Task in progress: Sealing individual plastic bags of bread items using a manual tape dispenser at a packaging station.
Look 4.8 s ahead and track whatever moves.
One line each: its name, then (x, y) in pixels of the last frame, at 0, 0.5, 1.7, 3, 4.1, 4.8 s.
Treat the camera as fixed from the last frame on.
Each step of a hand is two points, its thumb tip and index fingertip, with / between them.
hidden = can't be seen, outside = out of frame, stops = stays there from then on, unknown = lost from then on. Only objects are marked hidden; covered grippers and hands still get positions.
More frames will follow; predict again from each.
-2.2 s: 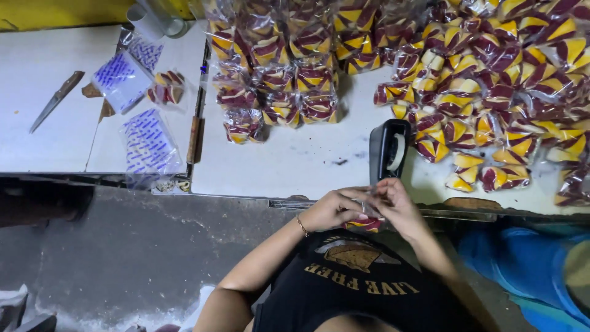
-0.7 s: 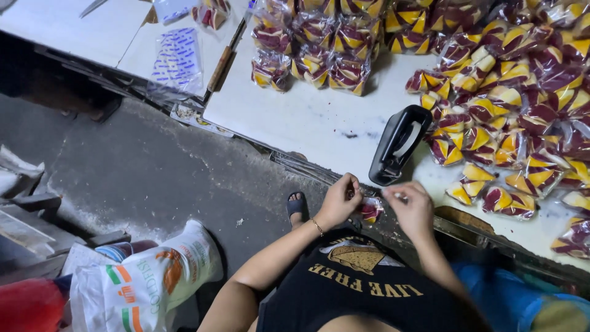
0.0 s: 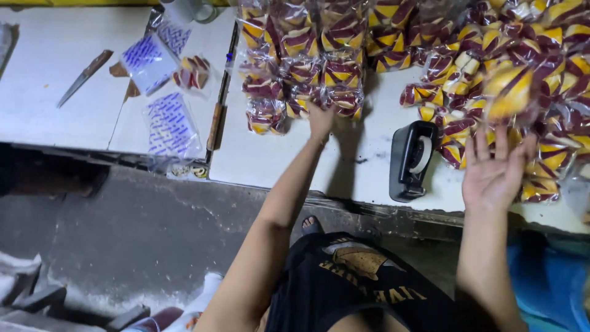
bag of purple-yellow bread: (343, 101) (362, 168) (407, 245) (403, 212) hidden hidden
bag of purple-yellow bread: (301, 101) (301, 101) (301, 101) (301, 101) (364, 190) (412, 218)
left hand: (336, 105)/(317, 98) (359, 145)/(359, 145) (404, 237)/(399, 233) (395, 197)/(393, 197) (355, 153)/(352, 153) (415, 213)/(416, 206)
right hand: (524, 149)/(532, 132) (365, 164)/(369, 156) (406, 236)/(405, 233) (403, 200)/(404, 195) (360, 185)/(363, 181) (443, 203)/(446, 172)

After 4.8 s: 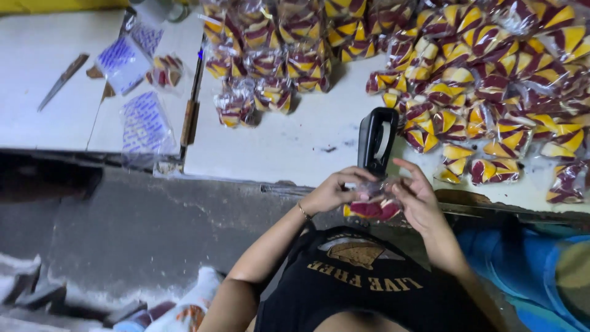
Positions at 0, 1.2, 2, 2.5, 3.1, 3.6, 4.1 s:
bag of purple-yellow bread: (372, 205) (381, 235) (358, 207) (330, 194) (296, 201) hidden hidden
bag of purple-yellow bread: (236, 105) (236, 105) (236, 105) (236, 105) (236, 105) (326, 172) (363, 216)
left hand: (368, 199)/(368, 192) (389, 230)/(386, 219) (345, 191)/(343, 185) (318, 171)/(320, 165) (220, 111)/(203, 102) (310, 153)/(305, 152) (372, 210)/(371, 202)
right hand: (392, 187)/(397, 157) (392, 225)/(390, 217) (369, 163)/(374, 162) (326, 180)/(324, 176) (292, 201)/(299, 188) (316, 181)/(334, 148) (370, 210)/(368, 202)

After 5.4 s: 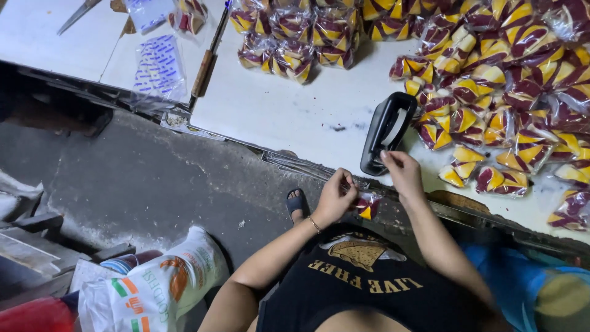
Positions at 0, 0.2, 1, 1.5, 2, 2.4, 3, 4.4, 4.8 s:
bag of purple-yellow bread: (367, 205) (358, 195) (304, 156) outside hidden hidden hidden hidden hidden
bag of purple-yellow bread: (255, 54) (255, 54) (255, 54) (261, 79) (337, 179) (375, 201) (374, 221) (320, 162) (464, 88)
bag of purple-yellow bread: (293, 62) (293, 62) (293, 62) (293, 62) (293, 62) (293, 62) (293, 62) (293, 62) (308, 77)
left hand: (356, 187)/(351, 184) (348, 176)/(343, 174) (284, 76)/(270, 57) (244, 67)/(249, 75) (350, 169)/(347, 165) (379, 197)/(382, 192) (368, 211)/(366, 211) (320, 109)/(313, 94) (294, 63)/(288, 67)
right hand: (381, 153)/(384, 156) (373, 174)/(377, 171) (304, 156)/(317, 147) (489, 92)/(494, 82) (342, 181)/(344, 177) (382, 187)/(385, 172) (377, 212)/(378, 213) (317, 169)/(327, 154) (440, 135)/(504, 116)

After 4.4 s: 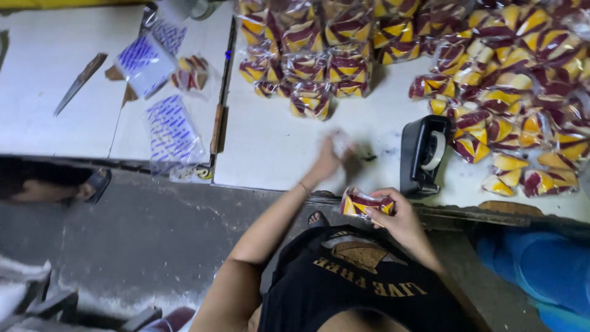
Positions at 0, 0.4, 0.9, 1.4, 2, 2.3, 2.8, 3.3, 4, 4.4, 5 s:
bag of purple-yellow bread: (367, 204) (523, 115) hidden hidden hidden hidden hidden hidden hidden hidden hidden
bag of purple-yellow bread: (311, 101) (325, 113) (404, 199) (437, 227) (433, 247) (425, 249) (417, 227) (407, 197) (465, 182) hidden hidden
bag of purple-yellow bread: hidden hidden hidden hidden hidden hidden hidden hidden (391, 34) (400, 194) (409, 237)
left hand: (353, 148)/(338, 131) (310, 103)/(305, 109) (391, 169)/(386, 166) (442, 220)/(436, 214) (440, 246)/(429, 233) (428, 235)/(420, 236) (404, 212)/(402, 194) (394, 207)/(392, 207) (374, 26)/(365, 33) (404, 165)/(406, 159) (410, 219)/(408, 215)
right hand: (368, 213)/(373, 194) (512, 169)/(575, 139) (397, 190)/(400, 181) (446, 215)/(436, 207) (436, 240)/(430, 234) (421, 233)/(423, 240) (418, 201)/(423, 197) (409, 186)/(419, 173) (473, 193)/(495, 174) (402, 195)/(409, 179) (422, 232)/(418, 227)

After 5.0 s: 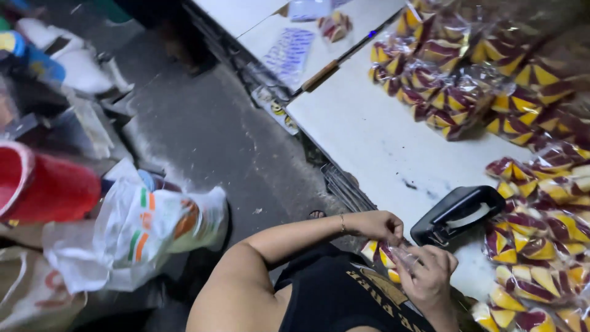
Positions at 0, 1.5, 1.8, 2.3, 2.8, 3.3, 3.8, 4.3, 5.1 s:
bag of purple-yellow bread: (384, 256) (407, 291) (401, 293) (391, 281) (378, 265) (379, 252) (400, 244) (395, 262) (394, 270)
left hand: (398, 246)/(398, 242) (402, 286)/(407, 281) (398, 288)/(407, 282) (390, 276)/(403, 256) (365, 265)/(374, 251) (388, 241)/(394, 235) (404, 227)/(413, 223) (394, 243)/(398, 240) (390, 251)/(394, 245)
right hand: (398, 260)/(399, 252) (429, 287)/(430, 275) (413, 277)/(409, 274) (398, 279)/(395, 266) (380, 266)/(383, 261) (386, 249)/(382, 257) (419, 249)/(425, 253) (428, 259)/(432, 262) (424, 269)/(428, 270)

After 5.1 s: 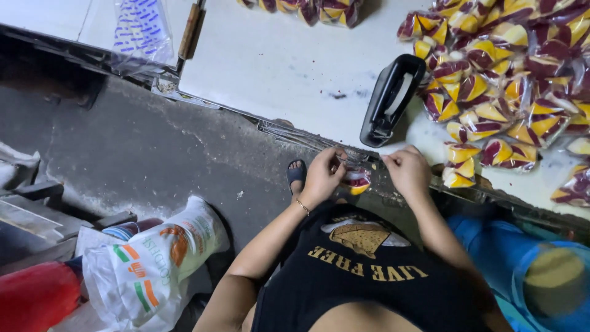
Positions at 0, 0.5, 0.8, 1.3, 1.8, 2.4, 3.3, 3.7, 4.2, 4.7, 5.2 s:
black tape dispenser: (392, 101) (392, 101) (392, 101) (392, 101) (364, 62) (360, 48) stops
bag of purple-yellow bread: (357, 179) (384, 178) (389, 195) (559, 53) hidden hidden hidden hidden hidden hidden hidden
bag of purple-yellow bread: hidden hidden hidden outside outside (292, 71) (327, 154) (330, 164) (317, 116) (314, 99) (387, 83)
left hand: (346, 165)/(346, 158) (369, 157)/(371, 147) (384, 181)/(385, 177) (343, 146)/(346, 141) outside (290, 37)/(293, 37) (331, 143)/(334, 136) (326, 152)/(323, 153) (310, 98)/(313, 85) (313, 77)/(318, 65) outside
right hand: (385, 160)/(390, 159) (381, 178)/(413, 149) (377, 213)/(383, 181) (375, 151)/(414, 115) (330, 98)/(377, 71) (288, 76)/(298, 55) (335, 150)/(345, 133) (334, 157)/(337, 155) (347, 66)/(354, 70) (321, 92)/(332, 84) (393, 88)/(418, 80)

